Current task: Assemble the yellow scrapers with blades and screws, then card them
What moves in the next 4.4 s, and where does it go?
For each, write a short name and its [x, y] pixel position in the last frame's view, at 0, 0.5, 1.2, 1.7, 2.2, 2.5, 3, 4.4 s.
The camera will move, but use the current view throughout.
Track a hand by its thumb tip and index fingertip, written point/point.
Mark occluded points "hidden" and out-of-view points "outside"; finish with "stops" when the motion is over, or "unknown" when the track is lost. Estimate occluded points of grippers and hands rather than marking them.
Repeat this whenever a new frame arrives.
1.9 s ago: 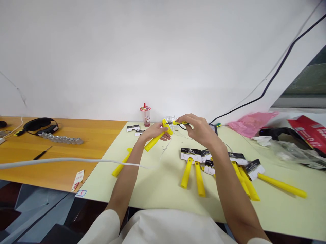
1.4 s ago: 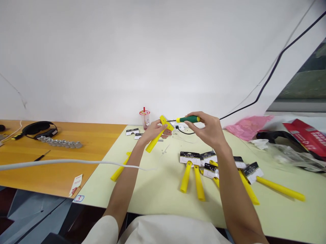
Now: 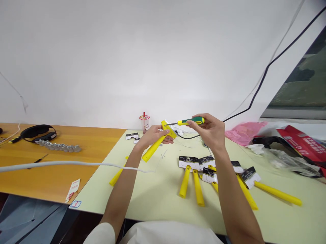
yellow scraper with blade: [160, 140] [158, 140] [157, 139] [156, 139] [155, 139] [148, 136] stops
green and yellow screwdriver: [185, 122] [183, 123] [181, 125] [182, 125] [184, 122] [187, 126] [166, 142] [180, 128]
left hand: [174, 130]/[171, 132] [172, 129]/[171, 132] [171, 129]/[170, 133] [169, 129]/[169, 134] [169, 130]/[166, 133] [159, 126]/[158, 129] [159, 124]/[157, 126] [158, 129]/[158, 130]
right hand: [188, 122]/[192, 118] [185, 126]/[187, 120] [183, 129]/[184, 122] [184, 129]/[186, 124] [187, 125]/[190, 120] [185, 123]/[189, 119] [165, 142]/[165, 139] [179, 127]/[183, 123]

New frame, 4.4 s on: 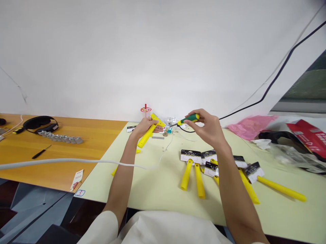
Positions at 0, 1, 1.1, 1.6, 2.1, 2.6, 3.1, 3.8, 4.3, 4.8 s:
yellow scraper with blade: [150, 131] [155, 132] [155, 132] [153, 130] [152, 128] [153, 129] [155, 129] [157, 131] [167, 136] [168, 138]
green and yellow screwdriver: [184, 121] [182, 120] [183, 120] [181, 120] [180, 120] [180, 120] [180, 120] [196, 114] [191, 125] [190, 127]
left hand: [160, 121]/[159, 123] [167, 124]/[165, 126] [167, 123]/[165, 126] [163, 119]/[165, 123] [162, 118]/[164, 120] [163, 118]/[165, 121] [165, 119]/[166, 121] [166, 121]/[165, 123] [180, 127]/[178, 129] [183, 130]/[182, 132]
right hand: [184, 121]/[187, 116] [182, 120]/[186, 115] [183, 120]/[186, 115] [183, 123]/[184, 118] [190, 124]/[180, 123] [191, 125]/[180, 125] [193, 126]/[179, 125] [201, 112]/[205, 105] [181, 125]/[181, 125] [182, 129]/[181, 128]

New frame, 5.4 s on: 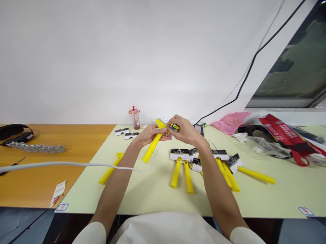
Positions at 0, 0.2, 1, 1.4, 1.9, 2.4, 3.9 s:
yellow scraper with blade: [156, 138] [156, 139] [158, 135] [159, 135] [158, 134] [157, 136] [159, 132]
green and yellow screwdriver: [175, 127] [175, 126] [173, 127] [169, 128] [170, 126] [181, 122] [184, 134]
left hand: [169, 129]/[169, 131] [169, 130]/[169, 132] [165, 123]/[166, 124] [165, 123]/[165, 123] [164, 121]/[166, 121] [168, 128]/[167, 130] [169, 136]/[170, 122]
right hand: [169, 128]/[167, 129] [168, 127]/[168, 126] [165, 128]/[167, 130] [167, 128]/[167, 129] [168, 126]/[167, 126] [175, 122]/[172, 121] [166, 124]/[172, 126]

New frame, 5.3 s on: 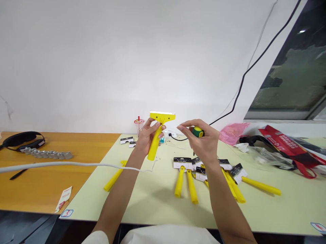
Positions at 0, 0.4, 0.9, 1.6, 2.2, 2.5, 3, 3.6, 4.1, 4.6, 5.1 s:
yellow scraper with blade: [158, 132] [161, 140] [156, 160] [157, 152] [167, 144] [161, 148] [155, 152] [157, 155] stops
green and yellow screwdriver: [197, 134] [191, 145] [184, 158] [179, 139] [183, 129] [173, 133] [171, 130] [165, 132] stops
left hand: [161, 123]/[156, 120] [168, 132]/[162, 126] [166, 155]/[158, 146] [168, 145]/[161, 137] [175, 136]/[171, 132] [167, 141]/[163, 138] [158, 146]/[158, 142] [160, 147]/[161, 143] stops
right hand: [179, 125]/[181, 126] [175, 135]/[172, 134] [163, 148]/[165, 151] [160, 136]/[166, 138] [171, 131]/[174, 129] [163, 137]/[167, 136] [167, 125]/[167, 121] [161, 130]/[164, 127] [159, 132]/[163, 128] stops

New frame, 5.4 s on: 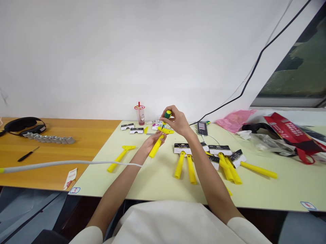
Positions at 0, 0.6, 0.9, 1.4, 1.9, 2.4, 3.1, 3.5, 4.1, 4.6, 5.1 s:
right hand: [160, 118]/[165, 113] [160, 117]/[160, 113] [163, 116]/[158, 100] [159, 118]/[156, 108] [163, 117]/[157, 102] [160, 120]/[156, 111] [165, 120]/[158, 115] [168, 122]/[158, 117] [163, 121]/[156, 119] [168, 123]/[158, 117] [162, 120]/[157, 116]

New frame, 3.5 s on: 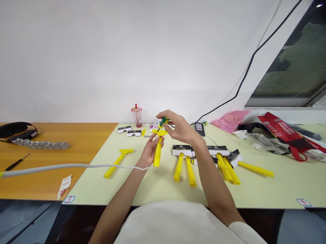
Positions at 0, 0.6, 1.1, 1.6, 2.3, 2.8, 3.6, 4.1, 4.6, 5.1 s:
right hand: [166, 125]/[155, 120] [161, 124]/[154, 122] [166, 126]/[155, 120] [160, 123]/[154, 119] [157, 124]/[156, 120] [163, 123]/[158, 119] [162, 124]/[159, 121] [161, 124]/[159, 121] stops

